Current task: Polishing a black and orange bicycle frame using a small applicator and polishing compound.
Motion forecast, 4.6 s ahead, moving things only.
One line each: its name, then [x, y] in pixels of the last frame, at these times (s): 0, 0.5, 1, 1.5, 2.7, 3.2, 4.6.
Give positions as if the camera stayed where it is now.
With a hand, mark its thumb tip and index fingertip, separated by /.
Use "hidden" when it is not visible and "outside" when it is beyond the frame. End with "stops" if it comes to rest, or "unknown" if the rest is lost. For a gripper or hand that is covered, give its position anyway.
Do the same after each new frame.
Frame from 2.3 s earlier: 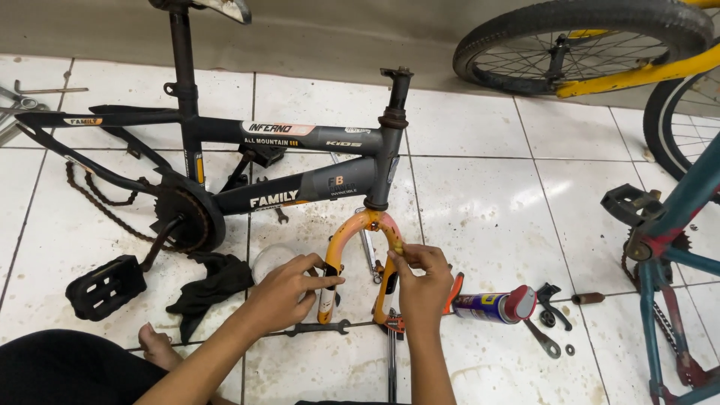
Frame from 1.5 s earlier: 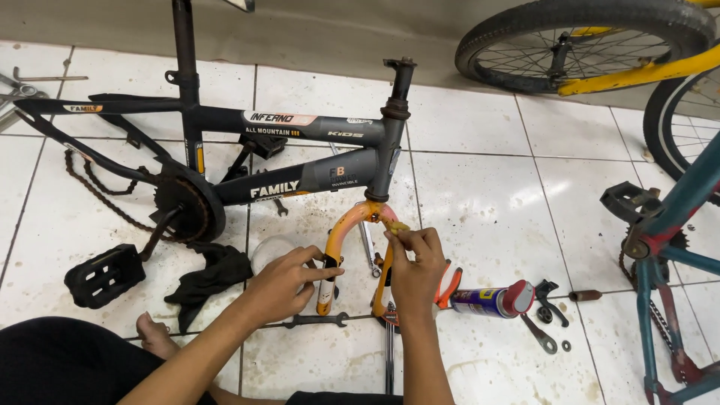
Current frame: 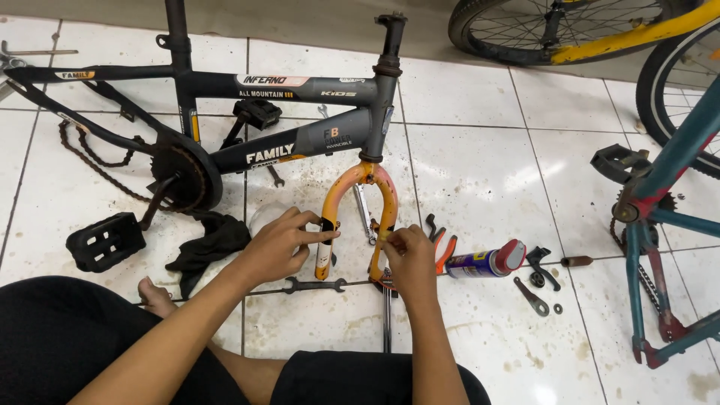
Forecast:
small yellow sponge applicator: [384, 237] [376, 267] [380, 267] [375, 273] [377, 257] [374, 268] [372, 257]
right hand: [384, 247]/[388, 243] [377, 272]/[377, 268] [383, 273]/[387, 270] [374, 279]/[373, 277] [381, 263]/[382, 262] [375, 272]/[375, 267] [373, 261]/[371, 257]

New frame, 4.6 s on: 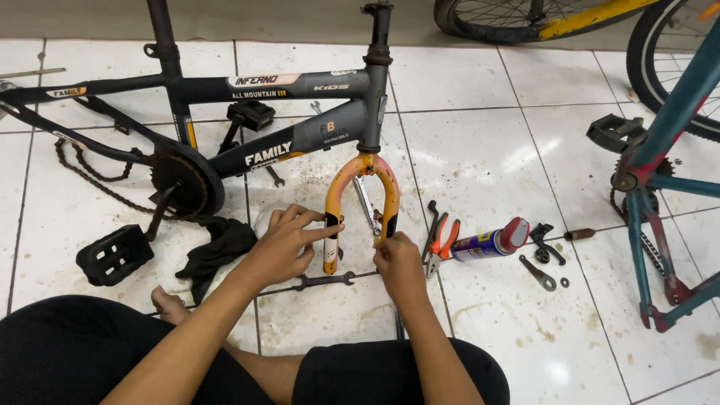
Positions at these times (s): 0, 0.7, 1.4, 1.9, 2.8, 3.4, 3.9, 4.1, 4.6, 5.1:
small yellow sponge applicator: [378, 247] [277, 223] [277, 232] [277, 239] [276, 239] [284, 234] stops
round white polishing compound tub: [270, 219] [275, 227] [276, 221] [282, 225] [276, 231] stops
left hand: [306, 250]/[339, 232] [258, 221]/[257, 214] [259, 215]/[256, 234] [261, 222]/[256, 240] stops
right hand: [379, 251]/[377, 248] [283, 232]/[280, 228] [284, 237]/[283, 229] [282, 251]/[276, 237] [285, 237]/[275, 233] [285, 238]/[278, 233] [285, 233]/[276, 231] [282, 241]/[275, 230] [285, 235]/[275, 230] [289, 235]/[278, 234]

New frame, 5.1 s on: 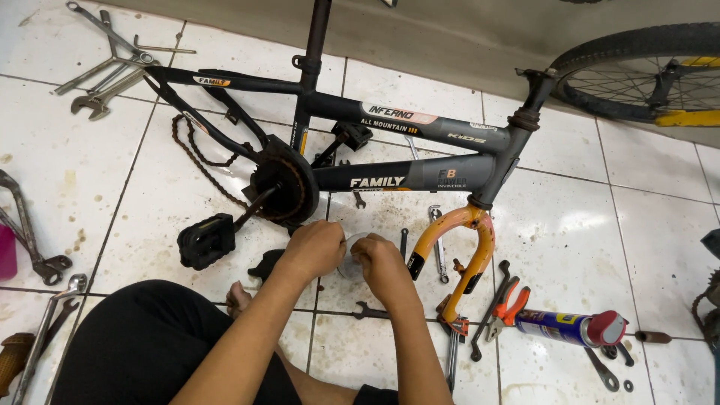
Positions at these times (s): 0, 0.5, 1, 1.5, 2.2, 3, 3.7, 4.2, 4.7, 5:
small yellow sponge applicator: [358, 256] [359, 254] [360, 257] [356, 260] [358, 254] [359, 254] [363, 256] [367, 264] [360, 285] [362, 337]
left hand: [339, 240]/[330, 258] [339, 240]/[331, 257] [339, 241]/[331, 259] [339, 241]/[330, 259] [342, 239]/[332, 257] [342, 242]/[333, 253] [340, 245]/[330, 257] [334, 266]/[330, 258] [321, 306]/[325, 280] [306, 366]/[314, 328]
right hand: [361, 258]/[351, 254] [360, 258]/[356, 255] [359, 261]/[354, 257] [357, 264]/[354, 267] [357, 260]/[355, 254] [362, 253]/[358, 258] [366, 257]/[363, 257] [367, 270]/[360, 264] [338, 294]/[353, 274] [329, 345]/[356, 318]

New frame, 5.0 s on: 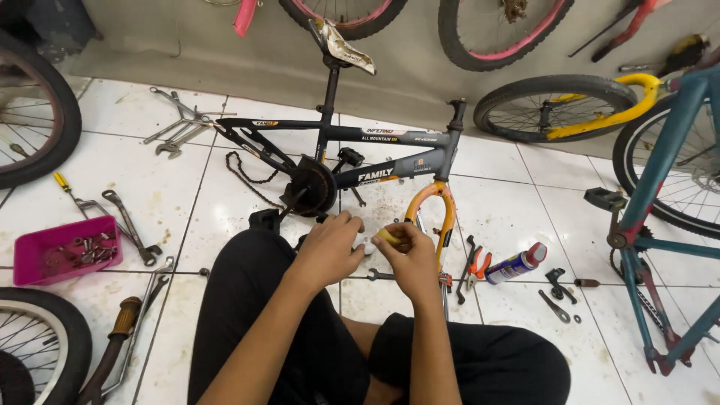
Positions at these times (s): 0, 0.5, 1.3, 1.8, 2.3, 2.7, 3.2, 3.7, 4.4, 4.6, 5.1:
small yellow sponge applicator: [388, 236] [373, 213] [416, 160] [405, 166] [380, 173] [357, 201] [338, 210] [331, 209] [161, 244] [156, 256] [157, 257]
dark ring spanner: [204, 272] [204, 272] [204, 272] [204, 272] [204, 272] [210, 275] [218, 278] [211, 268] [137, 273] [132, 274] [140, 273]
left hand: [361, 245]/[361, 233] [353, 237]/[352, 225] [348, 183]/[350, 164] [349, 185]/[345, 174] [349, 173]/[350, 161] [292, 197]/[299, 189] [251, 292]/[256, 297] [206, 276]/[205, 268] [142, 283]/[137, 278] [133, 282]/[136, 278] [139, 284]/[139, 280]
right hand: [371, 240]/[383, 230] [363, 217]/[380, 206] [415, 162]/[420, 154] [405, 174]/[403, 159] [380, 176]/[379, 168] [354, 202]/[355, 195] [335, 211]/[336, 206] [329, 210]/[330, 205] [160, 248]/[157, 240] [154, 258]/[153, 252] [155, 258]/[154, 252]

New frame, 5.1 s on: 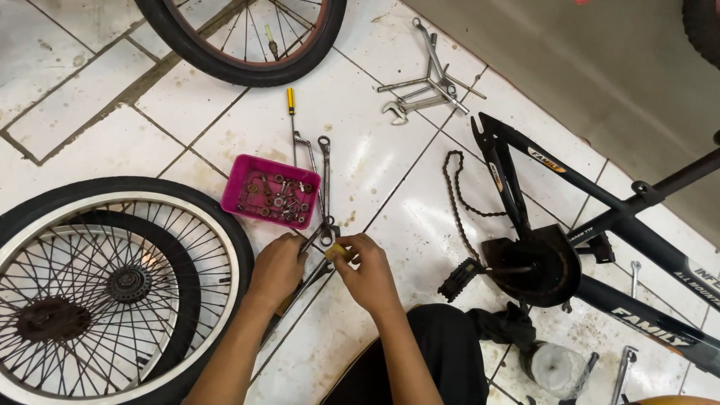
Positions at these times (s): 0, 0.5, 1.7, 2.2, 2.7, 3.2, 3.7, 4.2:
small yellow sponge applicator: [335, 252] [376, 256] hidden [537, 356] [547, 362] [540, 360] [543, 362] [548, 364]
round white polishing compound tub: [557, 369] [557, 369] [553, 354] [557, 356] [550, 356] stops
dark ring spanner: [308, 242] [316, 229] hidden [354, 263] stops
left hand: [303, 255]/[303, 246] [332, 251]/[326, 242] [522, 356]/[556, 339] [524, 360]/[563, 343] [523, 367]/[555, 341] stops
right hand: [334, 254]/[334, 242] [373, 261]/[375, 247] [519, 355]/[522, 344] [535, 363]/[533, 358] [543, 366]/[542, 349] [536, 362]/[537, 358] [538, 361]/[538, 358] [543, 360]/[544, 357]

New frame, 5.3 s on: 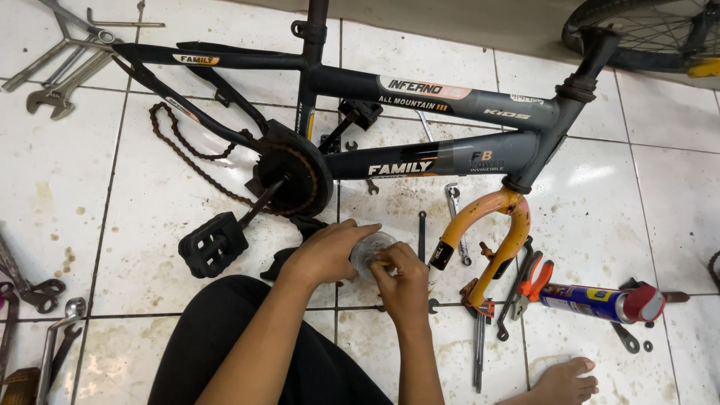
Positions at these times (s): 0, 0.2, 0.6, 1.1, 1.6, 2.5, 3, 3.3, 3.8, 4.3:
small yellow sponge applicator: [380, 264] [378, 265] [374, 257] [373, 262] [373, 255] [364, 259] [367, 257] stops
left hand: [352, 279]/[374, 228] [353, 286]/[375, 227] [354, 285]/[373, 225] [351, 280]/[366, 227] [355, 287]/[377, 222] [360, 286]/[385, 237] [362, 292]/[384, 240] stops
right hand: [379, 258]/[375, 262] [371, 264]/[366, 259] [372, 266]/[370, 262] [367, 257]/[367, 258] [366, 262]/[363, 253] [367, 264]/[361, 252] [366, 268]/[370, 256] [365, 271]/[364, 255] [362, 273]/[360, 259] [367, 260]/[364, 265]

